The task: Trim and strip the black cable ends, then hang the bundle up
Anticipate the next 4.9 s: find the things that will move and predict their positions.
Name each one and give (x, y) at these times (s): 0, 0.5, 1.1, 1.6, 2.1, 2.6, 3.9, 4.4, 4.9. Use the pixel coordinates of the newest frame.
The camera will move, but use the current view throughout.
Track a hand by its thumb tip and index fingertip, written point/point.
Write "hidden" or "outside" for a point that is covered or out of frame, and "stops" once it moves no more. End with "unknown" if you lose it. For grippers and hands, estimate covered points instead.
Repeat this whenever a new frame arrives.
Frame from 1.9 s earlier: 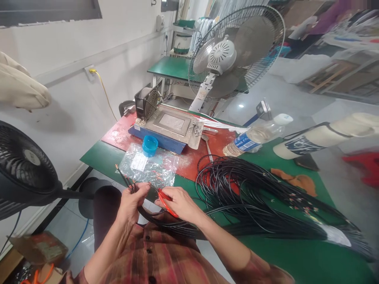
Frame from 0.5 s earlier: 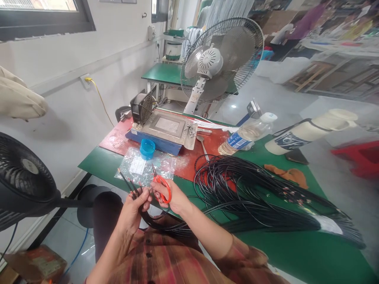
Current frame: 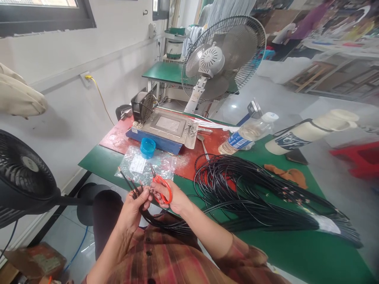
red-handled scissors: (161, 187) (162, 190) (163, 191) (163, 189) (164, 188) (147, 206) (162, 142) (156, 144) hidden
bunch of black cables: (160, 225) (160, 224) (159, 225) (159, 223) (159, 223) (156, 231) (153, 234) (153, 232) (151, 230)
left hand: (157, 189)/(158, 195) (156, 189)/(156, 194) (157, 190)/(157, 194) (158, 191)/(158, 192) (157, 191)/(157, 193) (150, 188)/(151, 189) (140, 195)/(144, 190) (137, 197)/(142, 192) (137, 197)/(141, 193)
right hand: (158, 184)/(162, 193) (158, 190)/(162, 195) (160, 190)/(163, 196) (159, 188)/(164, 195) (161, 185)/(165, 193) (153, 202)/(154, 201) (162, 143)/(162, 143) (161, 145)/(162, 146) unknown

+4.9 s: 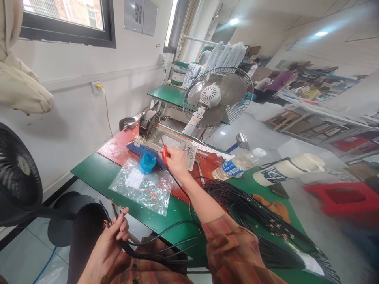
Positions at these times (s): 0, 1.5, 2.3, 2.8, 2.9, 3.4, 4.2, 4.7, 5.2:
single black cable: hidden (186, 167) (185, 168) (185, 168) (185, 168) (185, 168) (190, 167) (190, 167) (180, 172)

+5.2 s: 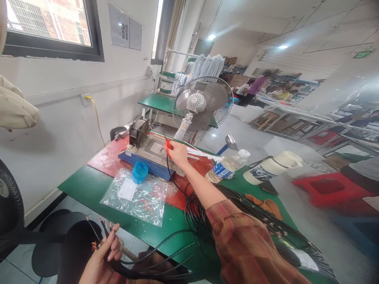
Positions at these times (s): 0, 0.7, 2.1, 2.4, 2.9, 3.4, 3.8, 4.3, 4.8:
red-handled scissors: (168, 145) (161, 167) (291, 228) (163, 233) (148, 222) (155, 242) (159, 234) (155, 213) (152, 222)
bunch of black cables: (134, 275) (134, 278) (142, 281) (148, 283) (144, 283) (149, 274) (149, 268) (150, 268) (148, 274)
single black cable: (173, 180) (165, 202) hidden hidden hidden hidden hidden hidden hidden
left hand: (123, 231)/(127, 224) (123, 234)/(128, 227) (134, 227)/(136, 224) (142, 228)/(141, 234) (143, 228)/(142, 234) (147, 218)/(146, 223) (151, 214)/(149, 217) (150, 221)/(151, 219) (148, 221)/(147, 229)
right hand: (172, 146)/(175, 151) (163, 166)/(160, 165) (274, 214)/(284, 231) (161, 232)/(160, 220) (148, 221)/(148, 223) (153, 240)/(166, 241) (157, 233)/(175, 234) (154, 212)/(155, 222) (149, 223)/(152, 228)

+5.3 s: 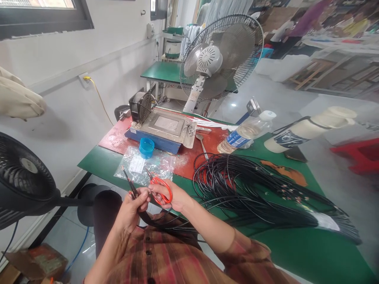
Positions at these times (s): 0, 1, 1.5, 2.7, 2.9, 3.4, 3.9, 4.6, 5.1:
red-handled scissors: (160, 189) (159, 191) (158, 191) (157, 193) (148, 205) (157, 185) (157, 164) (158, 143) (175, 115)
bunch of black cables: (158, 226) (157, 226) (157, 226) (154, 230) (156, 233) (154, 236) (152, 232) (150, 229) (148, 227)
single black cable: hidden hidden hidden hidden hidden (162, 211) (166, 188) (169, 165) (190, 142)
left hand: (156, 191)/(156, 198) (155, 193)/(157, 196) (155, 192)/(156, 197) (151, 190)/(151, 188) (149, 189)/(148, 187) (144, 188)/(147, 185) (140, 197)/(141, 192) (141, 199)/(144, 190) (142, 201)/(143, 195)
right hand: (156, 186)/(162, 194) (157, 187)/(159, 197) (157, 186)/(158, 197) (154, 191)/(158, 195) (155, 199)/(154, 200) (158, 179)/(156, 178) unknown

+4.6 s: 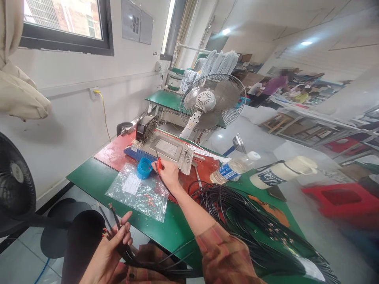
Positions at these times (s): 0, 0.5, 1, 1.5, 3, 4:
red-handled scissors: (159, 163) (178, 139) (175, 141) (175, 140) (175, 140) (172, 142)
single black cable: (167, 189) (189, 167) (188, 169) (187, 168) (187, 170) (183, 172)
right hand: (161, 163)/(163, 168) (181, 138)/(182, 143) (178, 141)/(180, 144) (178, 141)/(180, 144) (178, 141)/(180, 144) (177, 143)/(178, 147)

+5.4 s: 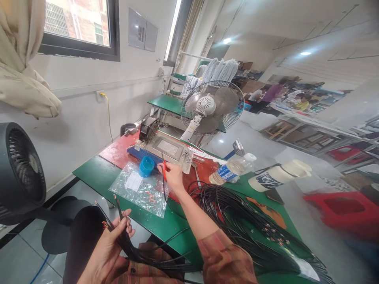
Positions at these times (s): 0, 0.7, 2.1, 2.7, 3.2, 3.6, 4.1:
red-handled scissors: hidden hidden (166, 204) (159, 208) (157, 208) (156, 208) (160, 203)
bunch of black cables: (141, 260) (149, 258) (155, 243) (152, 248) stops
left hand: (136, 219)/(137, 211) (144, 210)/(146, 212) (158, 202)/(158, 201) (154, 204)/(155, 212) (154, 204)/(154, 214) stops

